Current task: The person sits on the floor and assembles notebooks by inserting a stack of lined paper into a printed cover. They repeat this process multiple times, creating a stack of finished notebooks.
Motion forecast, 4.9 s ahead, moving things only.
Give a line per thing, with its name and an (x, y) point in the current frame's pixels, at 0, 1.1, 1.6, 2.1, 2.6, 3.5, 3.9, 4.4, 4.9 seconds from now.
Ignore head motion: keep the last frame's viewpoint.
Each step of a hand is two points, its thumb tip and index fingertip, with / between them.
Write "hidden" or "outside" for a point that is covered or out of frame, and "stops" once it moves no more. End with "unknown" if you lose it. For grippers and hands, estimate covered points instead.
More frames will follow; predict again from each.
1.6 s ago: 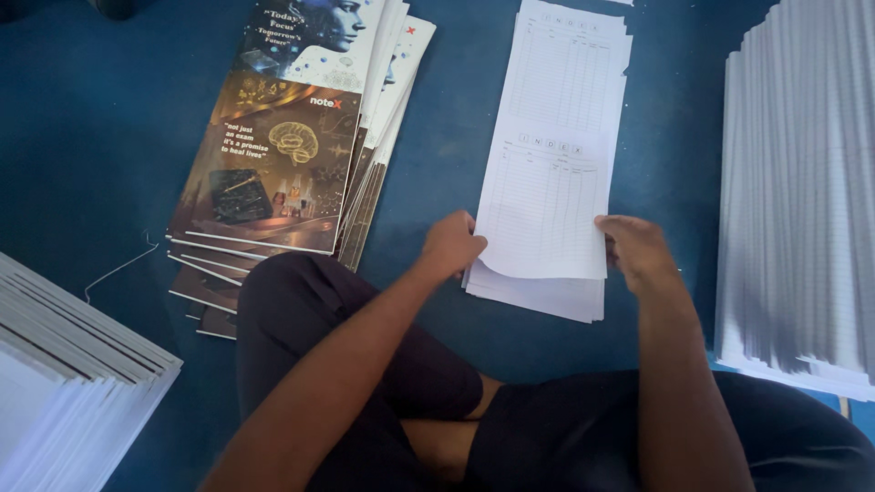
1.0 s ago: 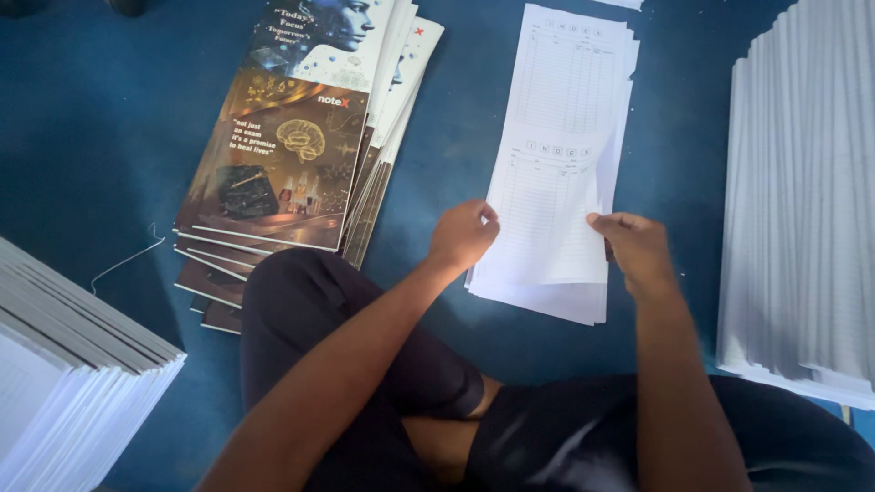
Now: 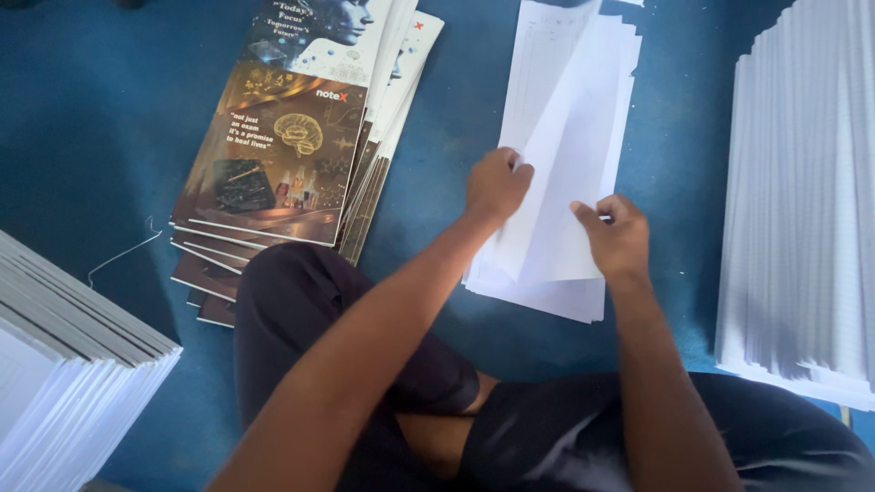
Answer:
folded white index sheet: (561, 148) (543, 154) (544, 160) (544, 165) (544, 166) (556, 166) stops
left hand: (525, 167)/(520, 168) (431, 183)/(427, 180) (428, 201)/(419, 186) (431, 204)/(419, 184) (452, 192)/(447, 176) (558, 173)/(561, 159) (690, 167)/(691, 153) outside outside
right hand: (574, 205)/(593, 221) (644, 246)/(660, 256) (650, 268)/(658, 271) (642, 263)/(659, 264) (704, 189)/(730, 172) unknown

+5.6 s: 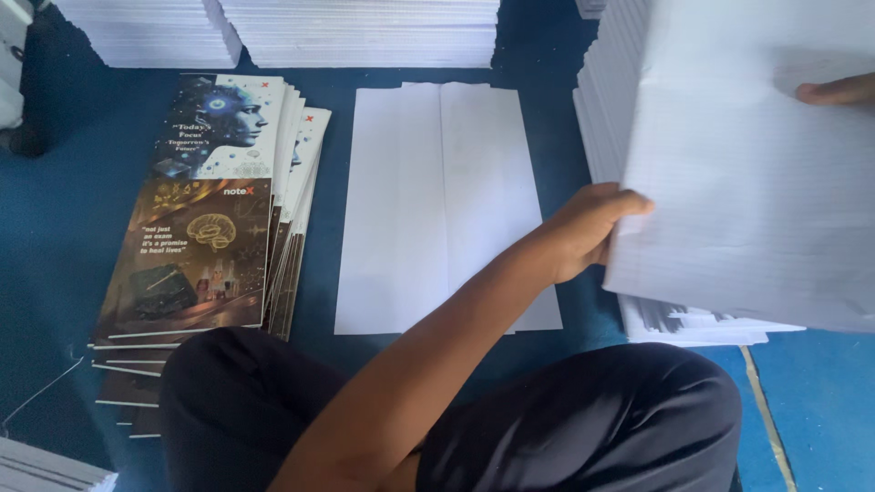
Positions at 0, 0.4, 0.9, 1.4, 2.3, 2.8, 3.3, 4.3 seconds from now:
folded white index sheet: (444, 205) (444, 205) (444, 205) (431, 207) (407, 208) (420, 201) (460, 195) (464, 188)
bundle of lined paper: (759, 157) (708, 142) (563, 141) (513, 185) (491, 204) (487, 209) (513, 200) (503, 224)
left hand: (648, 203)/(657, 211) (589, 202)/(595, 215) (396, 222)/(388, 208) (368, 258)/(335, 238) (355, 235)/(366, 216) (383, 209)/(404, 211) (488, 282)/(435, 225) (435, 264)/(442, 251)
right hand: (784, 90)/(803, 84) (754, 60)/(769, 48) (596, 115)/(603, 95) (540, 172)/(542, 159) (512, 199)/(517, 189) (509, 205)/(513, 192) (504, 206)/(511, 190) (511, 205)/(519, 189)

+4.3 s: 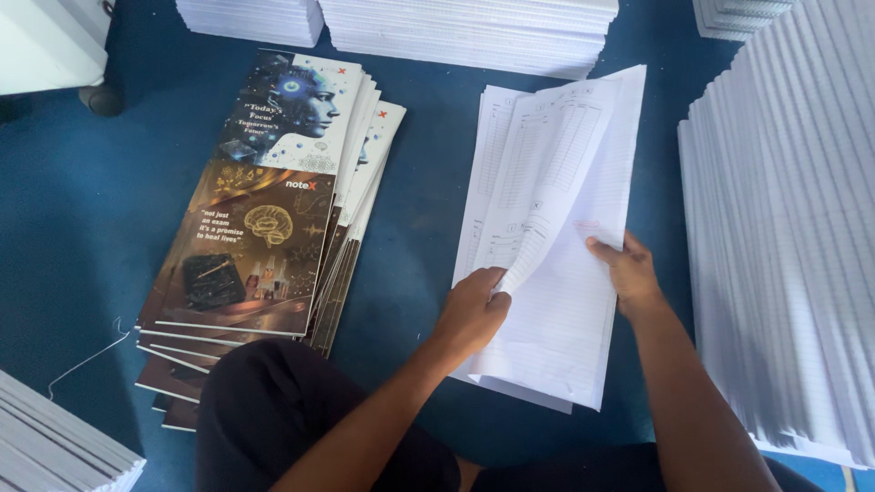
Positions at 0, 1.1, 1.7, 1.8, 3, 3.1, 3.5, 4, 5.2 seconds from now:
folded white index sheet: (540, 219) (533, 230) (538, 233) (537, 233) (534, 228) (534, 228) (539, 227) (532, 226) (520, 248)
left hand: (499, 297)/(505, 282) (455, 219)/(472, 224) (465, 227)/(482, 232) (464, 225)/(482, 231) (465, 219)/(485, 228) (467, 219)/(487, 230) (478, 219)/(489, 228) (475, 219)/(479, 224) (474, 236)/(483, 245)
right hand: (586, 242)/(594, 225) (578, 241)/(577, 226) (581, 229)/(580, 219) (581, 228)/(579, 219) (575, 236)/(572, 221) (572, 236)/(571, 221) (568, 232)/(566, 218) (565, 228)/(563, 214) (566, 228)/(558, 230)

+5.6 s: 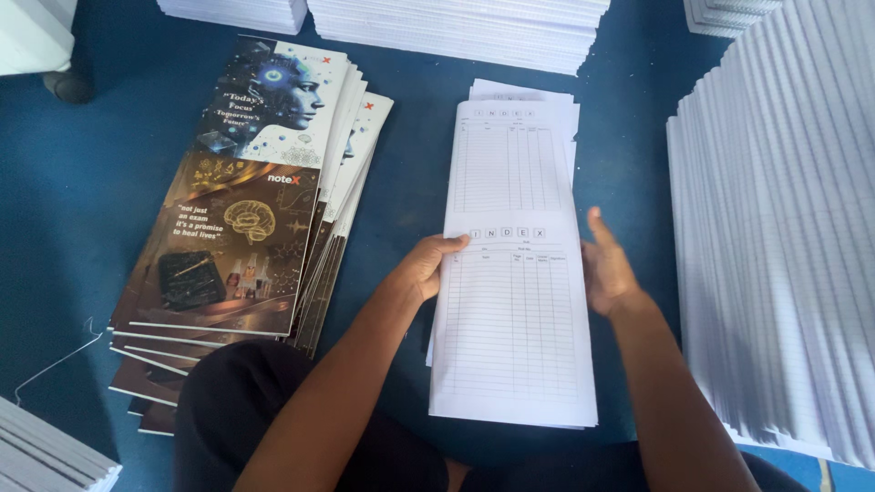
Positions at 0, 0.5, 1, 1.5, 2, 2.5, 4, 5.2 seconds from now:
folded white index sheet: (511, 249) (503, 261) (510, 233) (514, 235) (505, 254) (511, 249) (522, 246) (575, 233)
printed noteX notebook cover: (253, 165) (253, 165) (253, 165) (253, 165) (253, 165) (253, 165) (300, 175) (463, 210)
left hand: (468, 234)/(476, 242) (465, 250)/(469, 250) (465, 236)/(471, 235) (472, 262)/(479, 257) (467, 270)/(470, 266) (471, 268)/(471, 268) (359, 217)/(349, 215) (465, 252)/(467, 248)
right hand: (590, 211)/(558, 236) (531, 262)/(531, 260) (541, 241)/(542, 228) (545, 240)/(549, 226) (528, 263)/(530, 258) (537, 255)/(541, 243) (546, 253)/(551, 242) (599, 238)/(611, 220)

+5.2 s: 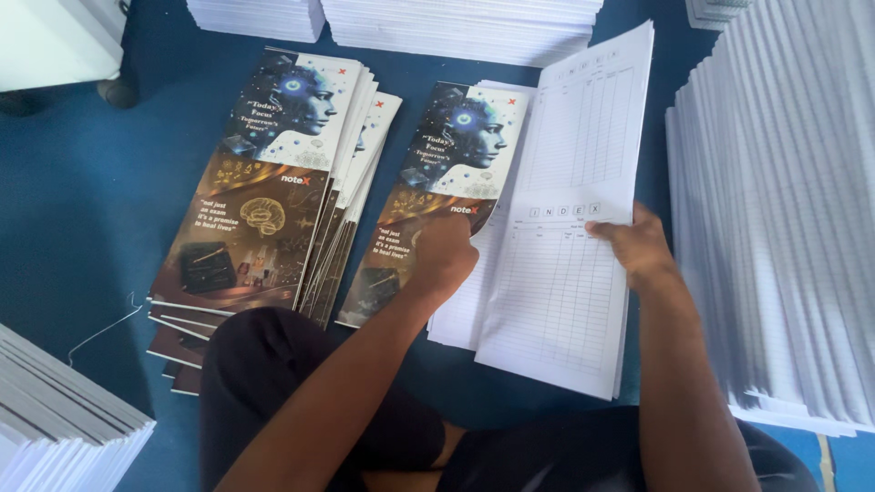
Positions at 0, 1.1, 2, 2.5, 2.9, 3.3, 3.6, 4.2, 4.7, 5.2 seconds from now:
folded white index sheet: (567, 221) (571, 208) (574, 232) (584, 219) (585, 217) hidden hidden hidden hidden hidden
printed noteX notebook cover: (443, 195) (459, 184) (505, 199) (504, 195) (502, 199) (511, 207) stops
left hand: (462, 242)/(465, 239) (493, 214)/(485, 221) (544, 252)/(536, 255) (541, 254)/(527, 246) (446, 184)/(433, 183) (447, 200)/(462, 204) stops
right hand: (589, 226)/(603, 208) (589, 215)/(601, 197) (559, 232)/(567, 217) (566, 232)/(570, 216) (564, 231)/(565, 215) stops

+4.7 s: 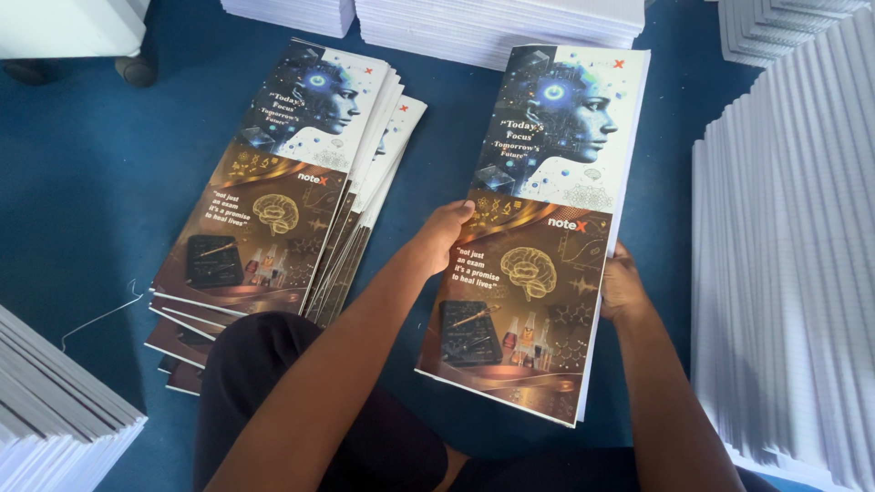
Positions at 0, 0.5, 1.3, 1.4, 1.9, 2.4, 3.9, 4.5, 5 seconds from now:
printed noteX notebook cover: (537, 213) (538, 213) (554, 207) (551, 206) (526, 221) (524, 231) (522, 242) (524, 226) (453, 203)
left hand: (471, 201)/(484, 205) (472, 201)/(486, 205) (490, 199)/(499, 203) (490, 201)/(497, 203) (480, 218)/(483, 213) (480, 229)/(482, 224) (490, 280)/(487, 246) (488, 268)/(483, 228) (409, 249)/(400, 198)
right hand: (581, 252)/(582, 233) (580, 250)/(581, 229) (593, 242)/(588, 235) (589, 244)/(583, 234) (571, 247)/(575, 232) (569, 250)/(573, 232) (547, 271)/(556, 254) (548, 259)/(556, 242) (487, 226)/(493, 200)

